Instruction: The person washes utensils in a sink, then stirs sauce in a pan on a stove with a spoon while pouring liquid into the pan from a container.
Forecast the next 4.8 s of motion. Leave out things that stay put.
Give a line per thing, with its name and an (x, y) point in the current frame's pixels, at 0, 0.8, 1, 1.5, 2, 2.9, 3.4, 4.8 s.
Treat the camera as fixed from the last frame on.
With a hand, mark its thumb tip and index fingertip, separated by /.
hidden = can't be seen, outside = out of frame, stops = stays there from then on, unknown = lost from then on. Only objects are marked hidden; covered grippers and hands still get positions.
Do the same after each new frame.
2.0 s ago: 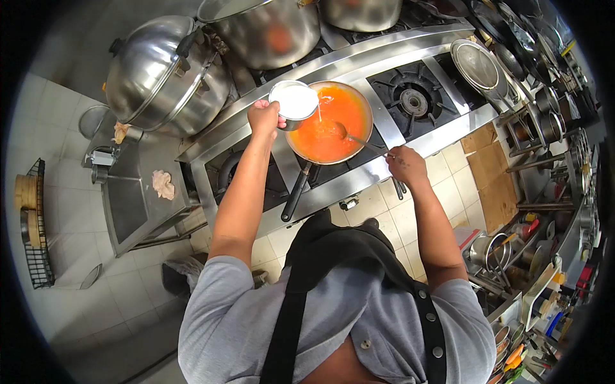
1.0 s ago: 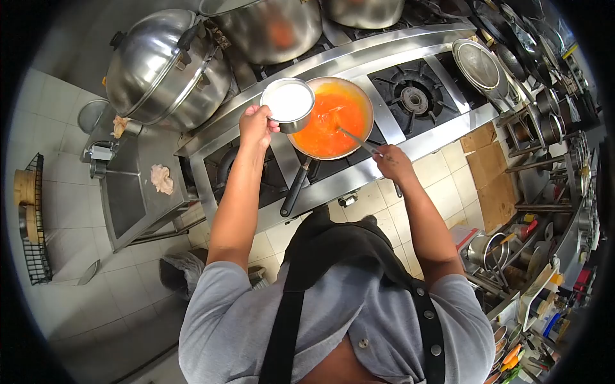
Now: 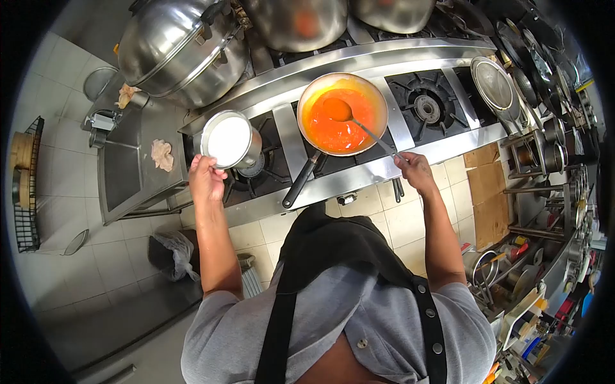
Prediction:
metal cup of white liquid: (231, 140) (218, 160) (218, 164) (218, 150) (261, 107) (489, 309) (505, 336) (497, 336)
long metal spoon: (368, 132) (375, 146) (366, 147) (382, 137) (354, 157) stops
left hand: (212, 156)/(205, 159) (206, 177)/(200, 180) (205, 180)/(199, 183) (203, 166)/(196, 166) (238, 119)/(234, 112) (486, 294)/(490, 289) (507, 327)/(509, 324) outside
right hand: (396, 160)/(397, 159) (399, 166)/(401, 165) (395, 169)/(395, 173) (404, 166)/(407, 161) (369, 182)/(379, 174) (412, 373)/(417, 373) outside outside

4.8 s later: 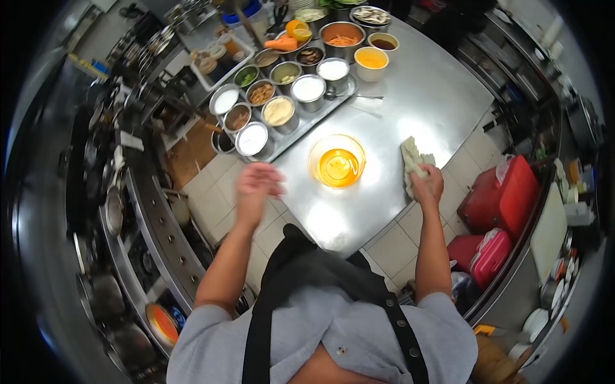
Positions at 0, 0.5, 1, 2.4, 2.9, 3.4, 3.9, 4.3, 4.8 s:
pale green cloth: (415, 165) (413, 191) hidden hidden hidden (387, 130) (387, 130) (387, 130) hidden
left hand: (271, 180)/(269, 170) (357, 233)/(368, 221) (175, 329)/(168, 323) outside outside unknown
right hand: (416, 173)/(421, 167) (413, 187)/(420, 180) (294, 198)/(298, 177) (244, 317)/(248, 315) (249, 319)/(254, 320) (280, 306)/(286, 306) (297, 259)/(298, 252) (328, 256)/(323, 256) (340, 255)/(345, 251)

